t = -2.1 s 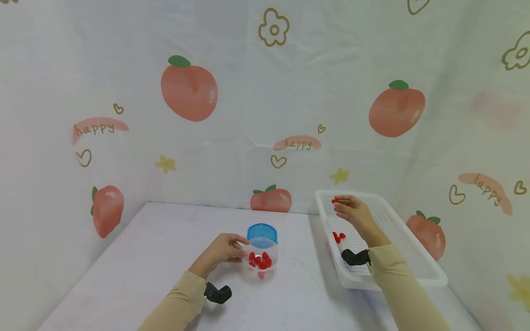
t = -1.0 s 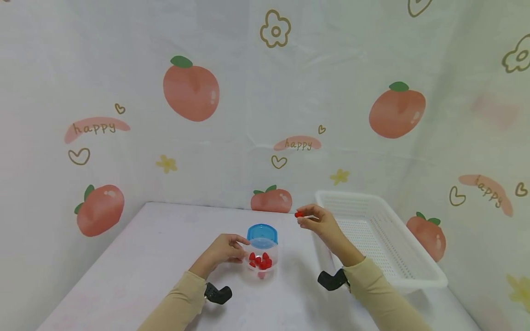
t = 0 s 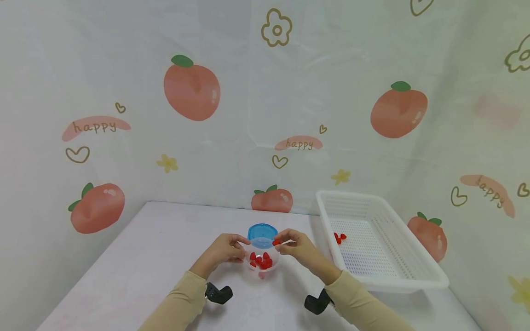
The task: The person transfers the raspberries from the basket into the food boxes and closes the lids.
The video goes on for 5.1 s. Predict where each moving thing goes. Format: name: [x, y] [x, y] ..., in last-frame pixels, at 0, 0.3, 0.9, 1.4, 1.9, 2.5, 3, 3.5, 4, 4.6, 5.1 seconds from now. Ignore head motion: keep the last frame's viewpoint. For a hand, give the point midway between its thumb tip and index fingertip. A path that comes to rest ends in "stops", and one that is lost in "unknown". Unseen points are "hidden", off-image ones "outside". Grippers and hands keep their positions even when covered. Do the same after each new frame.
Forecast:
right hand: [272, 245] [270, 251] [269, 254] [269, 256] [269, 256] [271, 248] [292, 220] [330, 188] [350, 196] [345, 225] [341, 236]

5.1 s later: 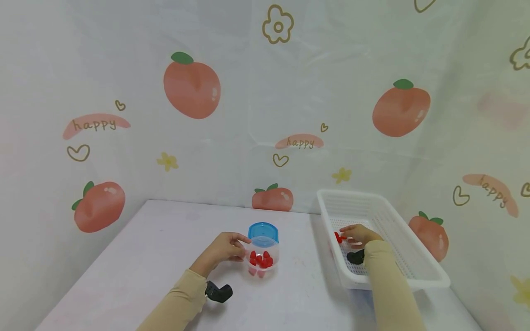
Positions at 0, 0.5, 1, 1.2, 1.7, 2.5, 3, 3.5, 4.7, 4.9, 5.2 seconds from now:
red raspberry: [344, 236] [344, 241] [345, 243] [344, 240] [344, 225] [345, 205] [349, 190] [342, 191] [289, 234] [282, 239] [278, 247]
right hand: [341, 235] [344, 246] [344, 246] [345, 243] [343, 227] [343, 206] [348, 192] [341, 193] [285, 236] [279, 243] [274, 250]

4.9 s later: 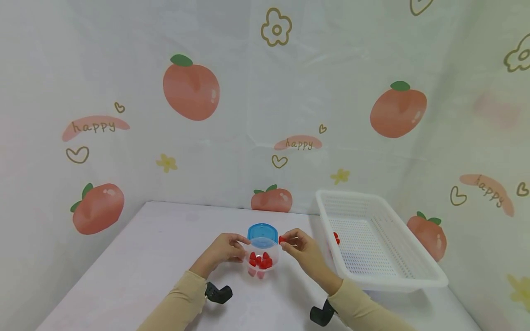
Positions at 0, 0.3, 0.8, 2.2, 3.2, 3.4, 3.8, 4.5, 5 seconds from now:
red raspberry: [282, 239] [277, 247] [275, 251] hidden hidden hidden hidden hidden hidden
right hand: [279, 243] [274, 250] [272, 255] [272, 254] [276, 242] [284, 229] [309, 205] [352, 193] [353, 200]

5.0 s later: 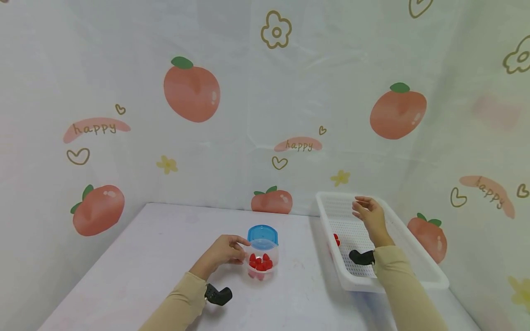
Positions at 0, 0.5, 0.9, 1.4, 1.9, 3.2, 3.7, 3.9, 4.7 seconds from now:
red raspberry: [338, 243] [338, 243] [338, 243] [338, 243] [338, 243] [339, 244] [338, 237] [339, 233] [345, 211]
right hand: [353, 201] [344, 215] [342, 224] [339, 232] [336, 239] [338, 251] [338, 241] [338, 237] [343, 213]

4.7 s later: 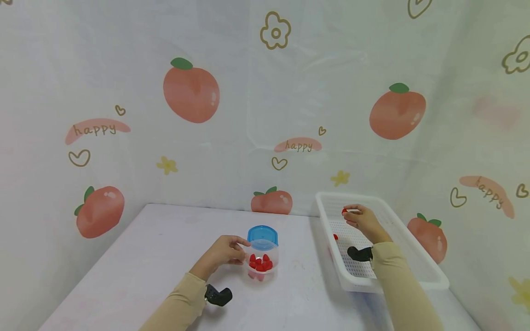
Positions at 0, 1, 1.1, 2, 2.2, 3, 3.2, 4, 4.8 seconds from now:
red raspberry: [344, 211] [327, 197] [323, 199] [289, 225] [283, 231] [273, 248] [271, 250] hidden hidden
right hand: [342, 213] [324, 200] [320, 202] [285, 228] [281, 233] [269, 250] [267, 253] [267, 255] [272, 248]

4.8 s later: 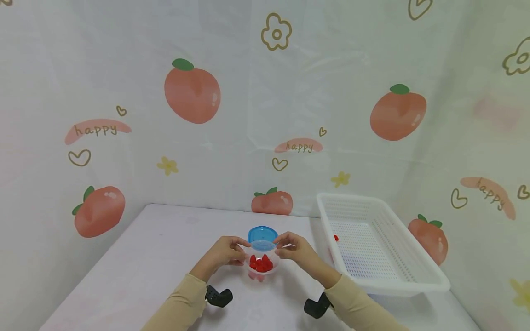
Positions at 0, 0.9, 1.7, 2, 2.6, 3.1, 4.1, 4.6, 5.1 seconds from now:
right hand: [273, 249] [325, 193] [345, 201] [342, 211] [333, 233] [333, 240] [335, 251] [336, 249] [334, 237]

